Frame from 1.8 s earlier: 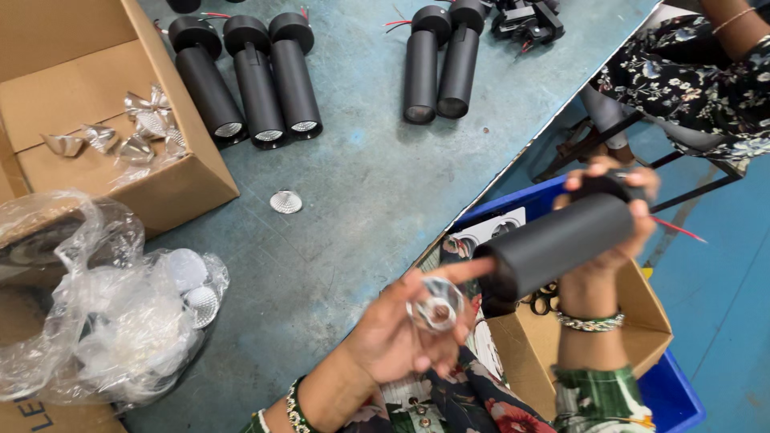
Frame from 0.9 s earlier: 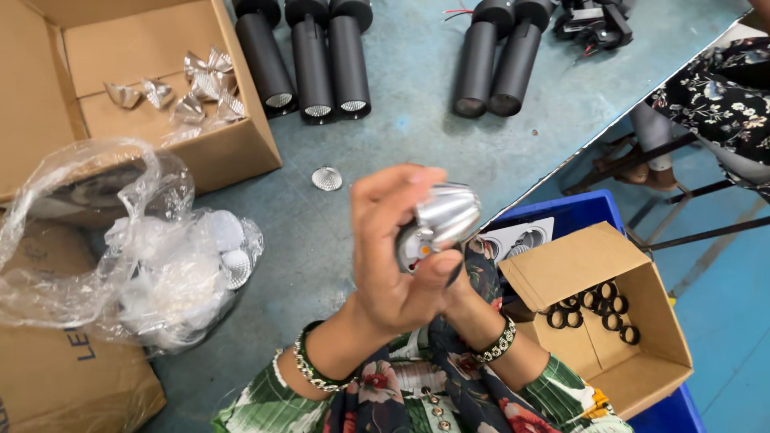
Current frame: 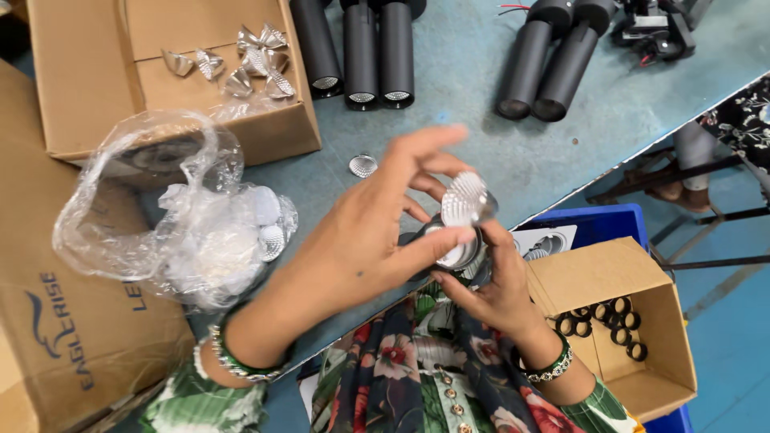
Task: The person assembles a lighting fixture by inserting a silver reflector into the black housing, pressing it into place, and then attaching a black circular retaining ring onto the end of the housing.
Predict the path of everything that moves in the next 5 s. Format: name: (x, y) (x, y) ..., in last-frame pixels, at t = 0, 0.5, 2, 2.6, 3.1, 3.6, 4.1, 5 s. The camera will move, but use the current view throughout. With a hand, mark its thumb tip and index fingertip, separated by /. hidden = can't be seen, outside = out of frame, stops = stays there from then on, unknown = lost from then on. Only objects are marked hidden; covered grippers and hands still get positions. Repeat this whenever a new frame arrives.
black cylindrical lamp housing: (452, 248) (448, 245) (419, 242) (419, 235) (413, 230) (410, 222) (413, 224) (414, 227)
silver faceted reflector: (467, 202) (447, 243) (444, 247) (450, 245) (446, 246) (440, 240) (443, 241) (444, 246)
left hand: (466, 238)/(456, 134) (432, 280)/(432, 240) (427, 283)/(423, 246) (424, 279)/(425, 247) (434, 287)/(432, 254) (424, 286)/(430, 241) (422, 278)/(422, 244) (418, 279)/(421, 240)
right hand: (441, 274)/(479, 218) (438, 285)/(478, 251) (441, 281)/(466, 252) (450, 286)/(473, 260) (445, 283)/(463, 239) (440, 275)/(471, 237) (446, 279)/(462, 245) (442, 282)/(463, 245)

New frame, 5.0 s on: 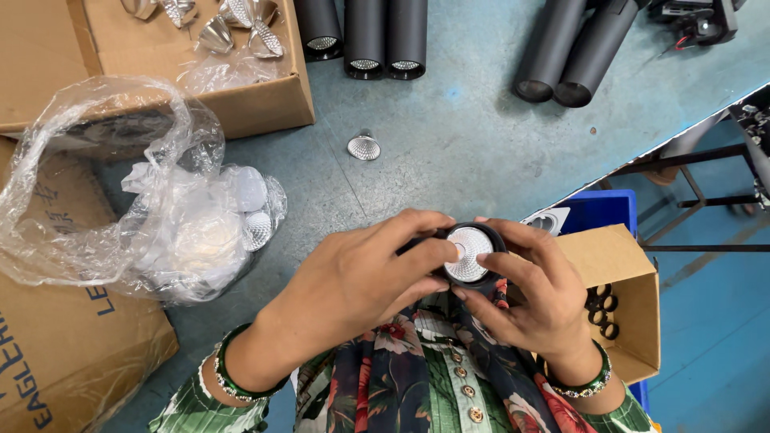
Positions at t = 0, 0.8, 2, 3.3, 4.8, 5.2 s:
black cylindrical lamp housing: (461, 254) (464, 258) (465, 262) (462, 255) (468, 257) (474, 262)
silver faceted reflector: (468, 254) (471, 258) (470, 263) (470, 255) (475, 261) (480, 266)
left hand: (439, 293)/(448, 253) (423, 283)/(452, 257) (443, 301)/(457, 249) (421, 282)/(456, 252) (471, 246)/(482, 233) (484, 248)/(486, 239)
right hand: (456, 287)/(486, 252) (458, 290)/(490, 262) (459, 297)/(487, 270) (463, 284)/(489, 251) (489, 280)/(504, 295) (492, 301)/(493, 295)

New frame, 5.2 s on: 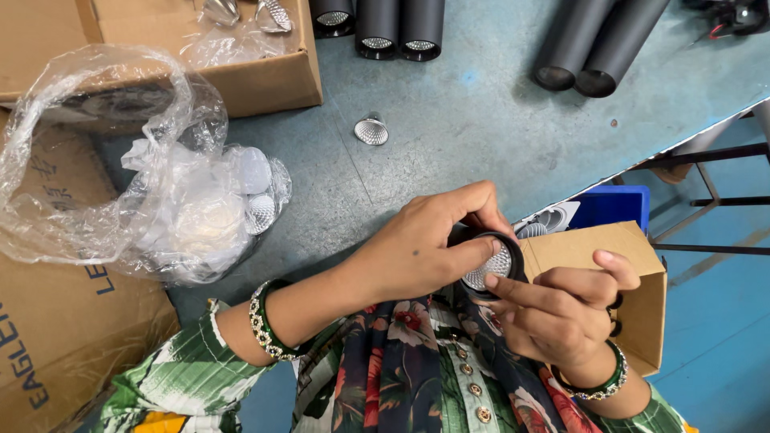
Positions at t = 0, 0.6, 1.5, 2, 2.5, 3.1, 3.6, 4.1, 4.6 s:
black cylindrical lamp housing: (481, 257) (484, 250) (476, 262) (472, 242) (464, 247) (337, 257) (435, 247) (475, 228) (472, 232)
silver faceted reflector: (486, 262) (489, 251) (482, 266) (486, 251) (463, 244) (440, 242) (418, 241) (478, 226) (478, 232)
black retaining ring: hidden hidden hidden hidden hidden hidden (600, 286) (621, 275) (555, 225)
left hand: (492, 243)/(495, 234) (478, 239)/(498, 225) (474, 250)/(488, 237) (475, 236)/(494, 214) (497, 272)/(474, 206) (325, 247)/(329, 216) (452, 264)/(426, 204) (497, 260)/(486, 190) (498, 271)/(473, 191)
right hand: (497, 298)/(499, 293) (485, 279)/(546, 293) (504, 292)/(516, 311) (430, 267)/(451, 218) (495, 277)/(517, 233) (557, 287)/(579, 282) (598, 297)/(596, 296) (626, 301)/(639, 278) (595, 250)/(543, 211)

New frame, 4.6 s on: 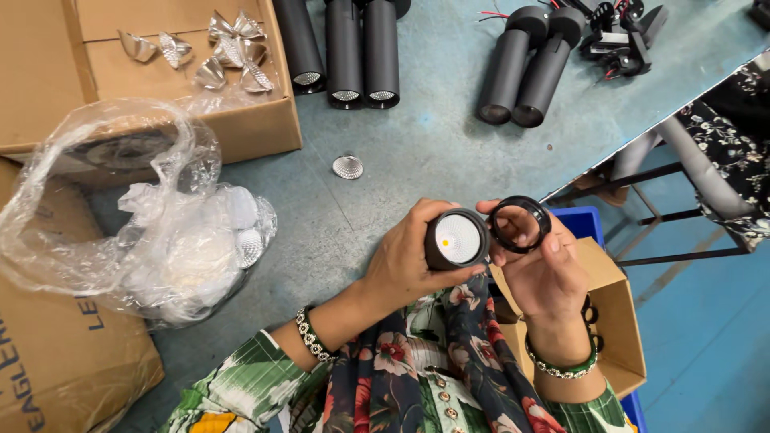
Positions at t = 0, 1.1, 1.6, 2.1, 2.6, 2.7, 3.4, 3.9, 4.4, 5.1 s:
black cylindrical lamp housing: (452, 239) (450, 256) (455, 255) (454, 254) (455, 254) (454, 255) stops
silver faceted reflector: (457, 238) (474, 254) (471, 254) (476, 251) (475, 251) (474, 251) (478, 254) stops
black retaining ring: (520, 225) (481, 255) (478, 255) (484, 250) (487, 249) (486, 250) (481, 256) stops
left hand: (479, 271)/(448, 204) (485, 291)/(457, 221) (486, 295)/(457, 222) (480, 282)/(458, 220) (480, 280)/(460, 220) (479, 280)/(459, 220) (480, 284)/(458, 223) stops
right hand: (554, 239)/(509, 215) (460, 296)/(487, 220) (460, 299)/(479, 220) (472, 298)/(481, 218) (498, 300)/(486, 215) (496, 302)/(482, 217) (473, 304)/(475, 223) (474, 301)/(474, 224) (480, 301)/(470, 228) (483, 302)/(469, 230)

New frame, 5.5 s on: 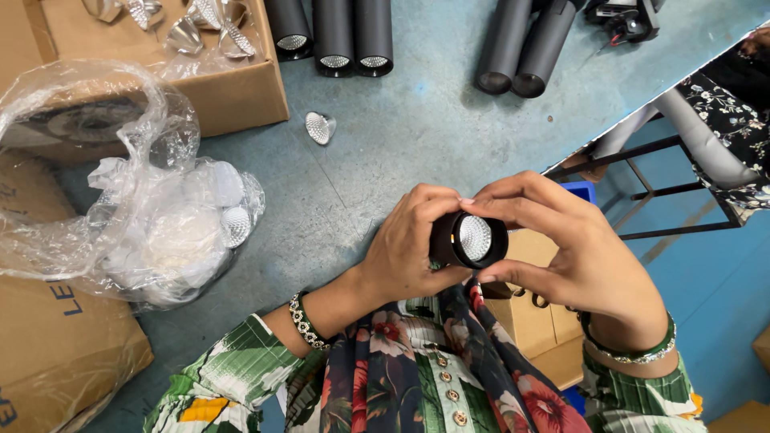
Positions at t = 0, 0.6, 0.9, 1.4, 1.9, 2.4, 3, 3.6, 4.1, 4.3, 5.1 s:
black cylindrical lamp housing: (449, 241) (441, 244) (446, 248) (452, 202) (466, 200) (468, 201) (467, 206) (472, 241) (479, 242) (482, 245) (486, 255)
silver faceted reflector: (474, 237) (453, 239) (458, 242) (464, 189) (475, 190) (475, 192) (475, 196) (466, 238) (463, 238) (457, 237) (462, 243)
black retaining ring: (481, 238) (454, 240) (466, 247) (468, 185) (480, 194) (475, 195) (473, 200) (468, 242) (465, 240) (455, 239) (462, 247)
left hand: (475, 266)/(458, 203) (453, 287)/(457, 206) (436, 287)/(477, 209) (511, 267)/(461, 155) (511, 241)/(471, 152) (508, 227)/(469, 157) (502, 231)/(468, 161) (470, 283)/(476, 205) (483, 291)/(471, 201) (473, 290)/(457, 204) (478, 298)/(466, 213)
right hand: (482, 286)/(468, 208) (442, 290)/(453, 198) (410, 291)/(419, 236) (411, 223)/(445, 185) (433, 227)/(443, 187) (444, 232)/(452, 193) (447, 238)/(452, 204) (437, 250)/(493, 204) (445, 269)/(497, 206) (455, 261)/(500, 209) (460, 266)/(498, 214)

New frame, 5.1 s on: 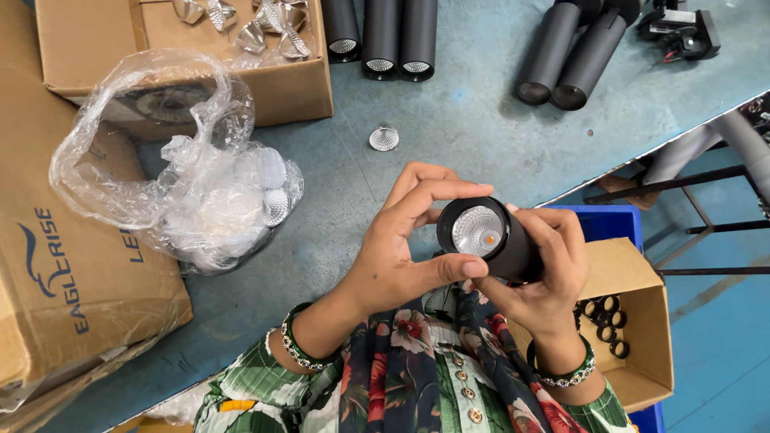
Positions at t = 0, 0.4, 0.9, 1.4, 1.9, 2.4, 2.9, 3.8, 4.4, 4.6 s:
black cylindrical lamp housing: (499, 243) (498, 241) (484, 227) (457, 203) (457, 188) (448, 188) (450, 191) (454, 197) stops
silver faceted reflector: (476, 231) (477, 230) (468, 220) (470, 201) (475, 181) (482, 182) (484, 187) (493, 198) (485, 197) (481, 195)
black retaining ring: (473, 229) (473, 228) (468, 219) (474, 199) (476, 180) (473, 178) (472, 183) (486, 194) (478, 192) (474, 192)
left hand: (483, 273)/(480, 200) (479, 272)/(481, 199) (475, 254)/(472, 190) (499, 234)/(477, 165) (494, 209)/(468, 138) (487, 217)/(461, 159) (487, 219)/(459, 160) (486, 230)/(465, 167) (487, 227)/(462, 165) (482, 224)/(463, 165)
right hand: (477, 259)/(515, 208) (475, 256)/(518, 207) (455, 242)/(501, 200) (469, 237)/(480, 184) (465, 206)/(463, 162) (470, 209)/(459, 158) (466, 222)/(452, 165) (479, 235)/(468, 181) (477, 234)/(457, 178) (473, 227)/(455, 166)

